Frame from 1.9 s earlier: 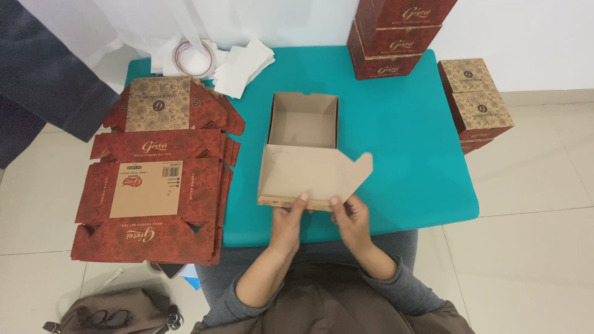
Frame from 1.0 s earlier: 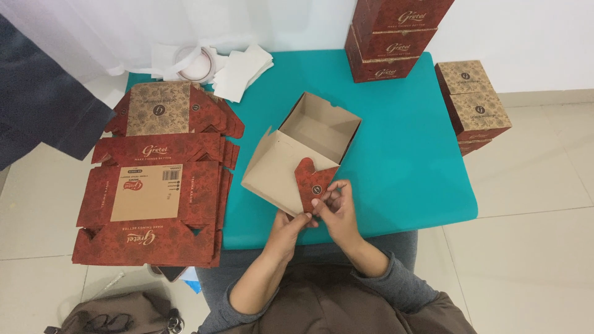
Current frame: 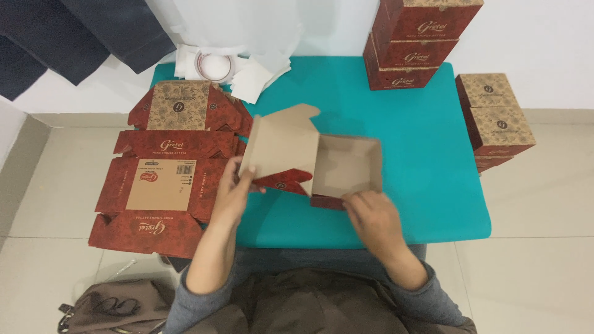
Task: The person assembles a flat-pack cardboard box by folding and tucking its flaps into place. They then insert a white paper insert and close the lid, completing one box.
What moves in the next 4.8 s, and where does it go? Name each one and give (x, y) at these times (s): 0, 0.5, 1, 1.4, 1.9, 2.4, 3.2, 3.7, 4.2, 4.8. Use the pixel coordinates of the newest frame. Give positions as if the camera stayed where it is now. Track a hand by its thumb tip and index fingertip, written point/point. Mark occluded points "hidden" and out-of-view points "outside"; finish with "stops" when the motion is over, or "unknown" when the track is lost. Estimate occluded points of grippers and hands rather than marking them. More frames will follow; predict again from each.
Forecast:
red and tan cardboard box with hinged lid: (316, 165) (325, 176) (320, 158) (325, 154) (324, 154) (332, 166) (336, 157) (328, 170) stops
white paper insert: (258, 79) (258, 79) (258, 79) (258, 79) (262, 74) (261, 78) (350, 178) (337, 196) (334, 195) (331, 189)
left hand: (253, 169)/(253, 160) (283, 165)/(270, 147) (242, 126)/(245, 122) (259, 103)/(252, 89) (256, 101)/(253, 97) (233, 83)/(228, 87) (308, 175)/(323, 172) (315, 192)/(317, 192) (314, 194)/(315, 193) (325, 215)/(312, 215)
right hand: (347, 204)/(346, 203) (356, 226)/(368, 195) (344, 197)/(351, 192) (349, 194)/(354, 189) (349, 196)/(355, 190) (361, 207)/(368, 206) (373, 180)/(390, 159) (353, 185)/(351, 187) (348, 192)/(353, 189) (330, 210)/(347, 207)

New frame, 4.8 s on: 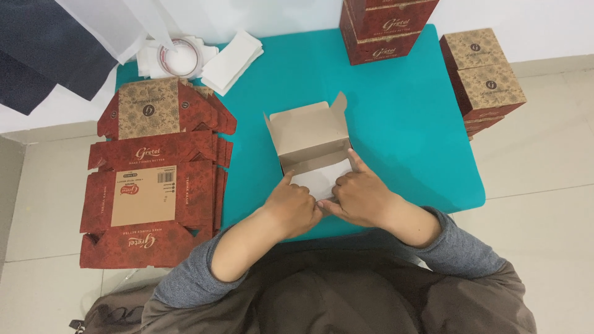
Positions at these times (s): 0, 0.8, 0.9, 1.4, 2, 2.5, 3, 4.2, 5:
red and tan cardboard box with hinged lid: (314, 160) (318, 167) (315, 166) (315, 169) (313, 165) (316, 172) (312, 181) (303, 173) (297, 169)
white paper insert: (321, 180) (330, 213) stops
left hand: (317, 207)/(305, 208) (288, 193)/(263, 165) (290, 192)/(274, 166) (277, 158)/(262, 138) (296, 170)/(269, 131) (288, 206)/(262, 141) (280, 185)/(276, 145) (260, 167)/(252, 140) (333, 204)/(326, 190)
right hand: (322, 202)/(340, 195) (361, 174)/(364, 148) (354, 176)/(353, 152) (354, 149)/(351, 126) (358, 149)/(352, 128) (360, 158)/(357, 128) (357, 169)/(346, 135) (335, 180)/(339, 143) (328, 179)/(339, 147)

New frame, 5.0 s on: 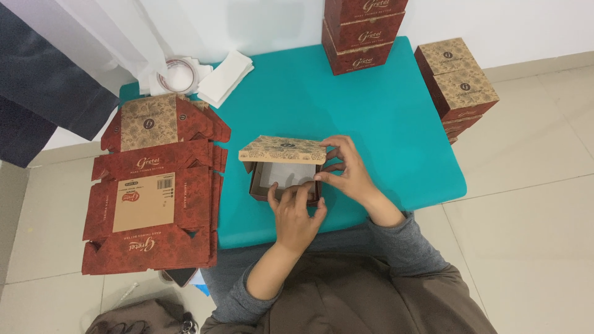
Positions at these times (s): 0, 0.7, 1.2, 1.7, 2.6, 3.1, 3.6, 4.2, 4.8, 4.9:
red and tan cardboard box with hinged lid: (285, 167) (287, 167) (286, 169) (283, 170) (305, 151) (319, 156) stops
left hand: (320, 198)/(312, 185) (317, 199)/(313, 183) (322, 203)/(308, 177) (239, 196)/(232, 180) (261, 173)/(276, 150) (284, 188)/(291, 166) (295, 191)/(289, 165) (295, 188)/(288, 163) stops
right hand: (314, 175)/(323, 145) (316, 184)/(322, 150) (323, 193)/(323, 154) (310, 209)/(314, 184) (307, 190)/(302, 186) (310, 198)/(317, 188) (305, 183)/(318, 192) (308, 187)/(314, 182) stops

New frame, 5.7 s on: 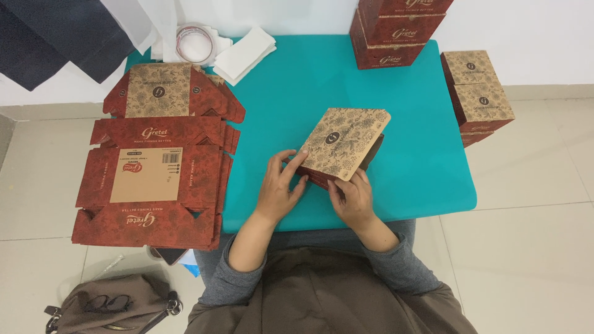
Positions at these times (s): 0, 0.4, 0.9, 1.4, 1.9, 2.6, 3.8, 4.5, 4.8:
red and tan cardboard box with hinged lid: (342, 149) (341, 147) (341, 147) (340, 145) (341, 147) (340, 144) (338, 148) (303, 150) (304, 149)
left hand: (305, 177)/(308, 152) (306, 177)/(308, 153) (304, 176)/(308, 152) (296, 176)/(300, 169) (300, 181)/(306, 179) (304, 185)/(310, 184) (318, 202)/(301, 167) (286, 187)/(252, 158) (319, 194)/(316, 176)
right hand: (327, 181)/(334, 181) (321, 181)/(332, 179) (321, 180)/(331, 183) (321, 181)/(332, 183) (321, 180)/(332, 182) (321, 180)/(332, 182) (382, 148)/(384, 128) (351, 173)/(352, 158) (344, 168)/(348, 148)

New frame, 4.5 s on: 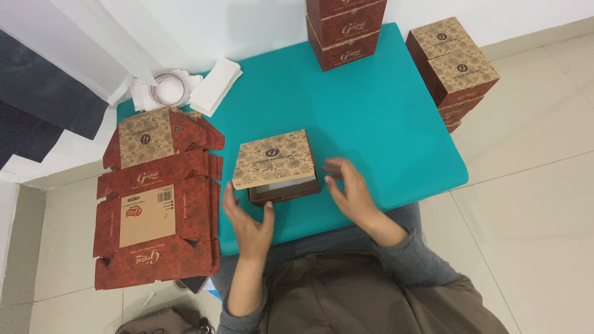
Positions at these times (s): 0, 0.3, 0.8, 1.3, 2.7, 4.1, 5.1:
left hand: (268, 204)/(228, 185) (300, 204)/(292, 188) (330, 178)/(307, 157) (321, 175)/(312, 147) (328, 177)/(304, 157) (255, 200)/(261, 184) (259, 202)/(262, 187)
right hand: (328, 178)/(326, 162) (319, 174)/(319, 154) (319, 161)/(316, 155) (321, 158)/(319, 154) (316, 161)/(322, 164) (316, 176)/(307, 172) (312, 185)/(303, 174)

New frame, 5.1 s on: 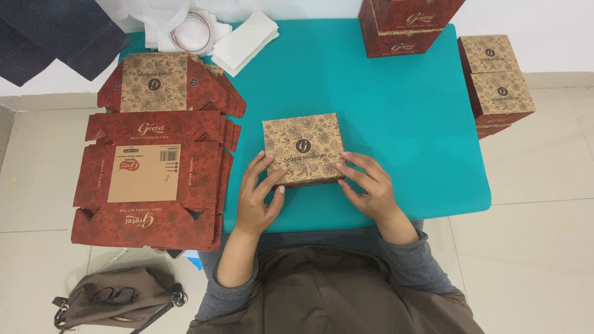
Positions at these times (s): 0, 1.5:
red and tan cardboard box with hinged lid: (303, 150) (399, 62)
left hand: (280, 184)/(288, 169) (362, 109)/(341, 61)
right hand: (339, 177)/(335, 165) (421, 111)/(447, 68)

